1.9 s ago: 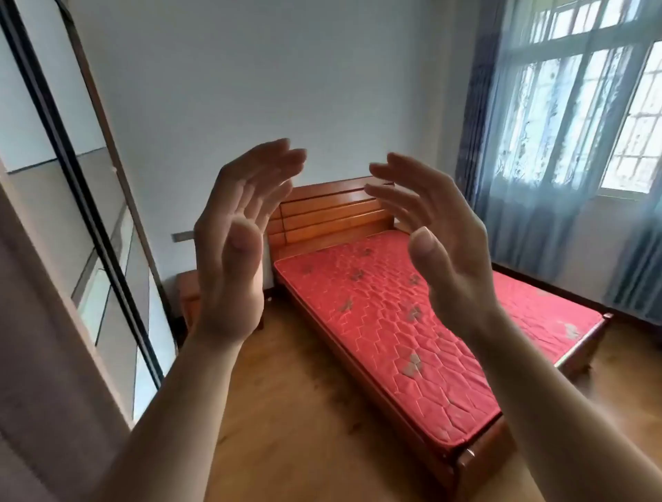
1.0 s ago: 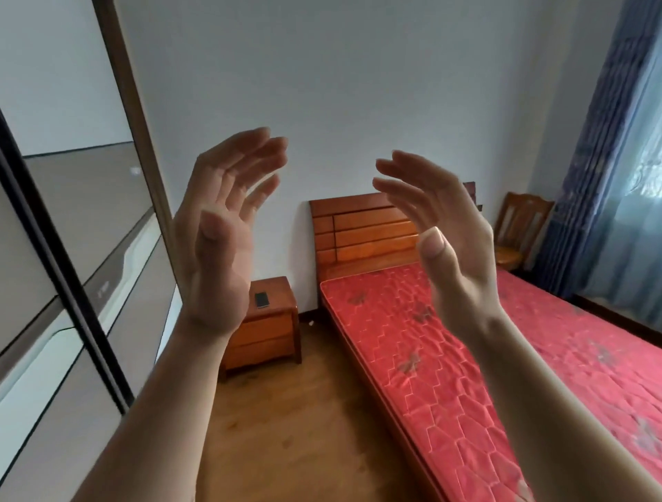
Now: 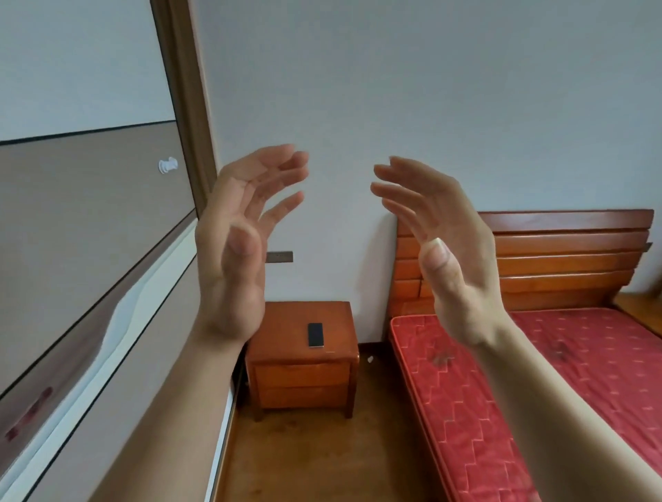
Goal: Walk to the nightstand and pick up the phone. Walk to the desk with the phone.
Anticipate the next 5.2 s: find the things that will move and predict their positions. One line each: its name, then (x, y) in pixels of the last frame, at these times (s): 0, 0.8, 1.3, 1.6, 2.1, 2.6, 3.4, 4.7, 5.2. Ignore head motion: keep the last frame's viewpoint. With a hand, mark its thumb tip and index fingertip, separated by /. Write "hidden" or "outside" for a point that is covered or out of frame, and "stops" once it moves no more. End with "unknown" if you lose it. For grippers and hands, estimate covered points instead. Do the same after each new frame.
black smartphone: (316, 334) (316, 334) (316, 334) (316, 334) (316, 334) (316, 333) (327, 281) (528, 283) outside
left hand: (255, 201)/(285, 144) (320, 138)/(321, 127) (302, 156)/(306, 154) (300, 177)/(305, 178) (309, 246)/(312, 251) (308, 320)/(306, 324) (322, 270)/(325, 270) (524, 243)/(523, 245) outside
right hand: (426, 219)/(394, 159) (364, 151)/(356, 138) (331, 167)/(329, 163) (322, 184)/(321, 184) (324, 248)/(325, 252) (319, 320)/(326, 321) (330, 272)/(327, 277) (556, 265)/(534, 262) unknown

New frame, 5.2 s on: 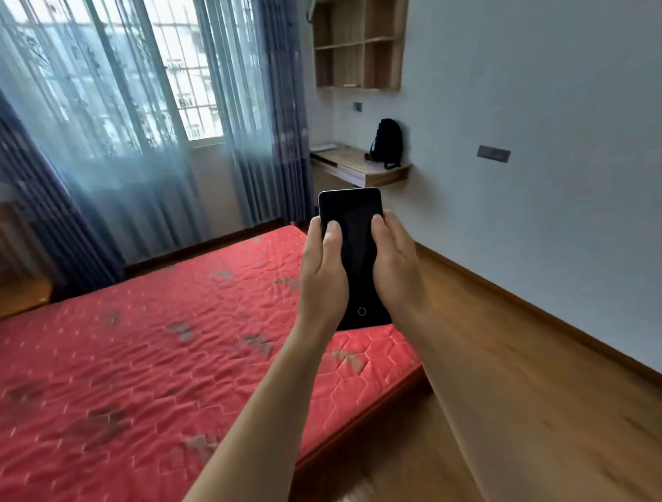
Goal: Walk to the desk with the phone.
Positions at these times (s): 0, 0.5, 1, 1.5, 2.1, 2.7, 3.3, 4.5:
black smartphone: (356, 259) (440, 186) (513, 165) (514, 145) (479, 124) (446, 112) (389, 112) (326, 110)
left hand: (332, 224)/(356, 229) (432, 155)/(443, 156) (514, 141)/(521, 141) (514, 123)/(521, 124) (477, 109)/(482, 109) (444, 102)/(448, 101) (385, 102)/(390, 102) (322, 102)/(324, 105)
right hand: (373, 217)/(350, 227) (457, 153)/(442, 153) (533, 140)/(520, 143) (530, 121)/(518, 127) (489, 105)/(480, 110) (450, 101)/(448, 102) (392, 102)/(388, 108) (328, 102)/(324, 104)

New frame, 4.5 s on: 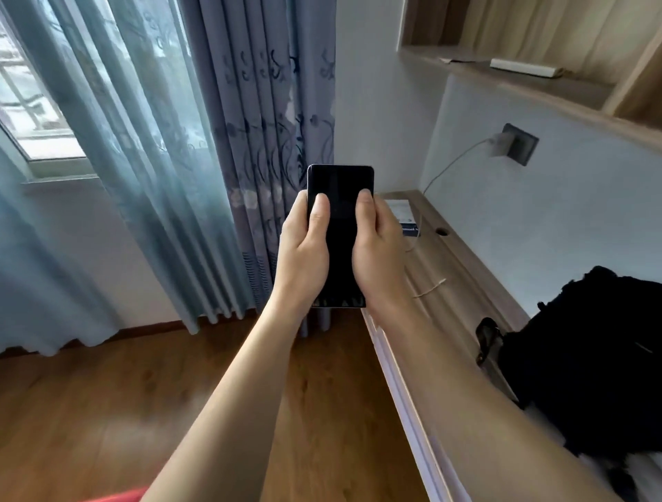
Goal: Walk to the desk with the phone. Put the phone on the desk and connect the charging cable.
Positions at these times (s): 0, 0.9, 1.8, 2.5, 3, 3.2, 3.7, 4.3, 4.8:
black smartphone: (341, 236) (455, 212) (462, 305) (457, 299) (459, 296) (459, 299) (470, 286) (462, 276) (465, 278)
white charging cable: (415, 244) (415, 244) (415, 244) (397, 291) (401, 292) (403, 292) (406, 287) stops
left hand: (322, 198)/(337, 209) (453, 196)/(451, 206) (438, 289)/(442, 284) (438, 282)/(441, 279) (436, 286)/(437, 283) (436, 284)/(439, 285) (437, 272)/(439, 280) (443, 270)/(445, 274) (442, 273)/(444, 274)
right hand: (364, 194)/(339, 202) (482, 201)/(462, 212) (466, 303)/(470, 309) (464, 299)/(466, 312) (447, 288)/(473, 317) (444, 289)/(463, 317) (465, 280)/(462, 285) (458, 271)/(450, 272) (459, 272)/(453, 276)

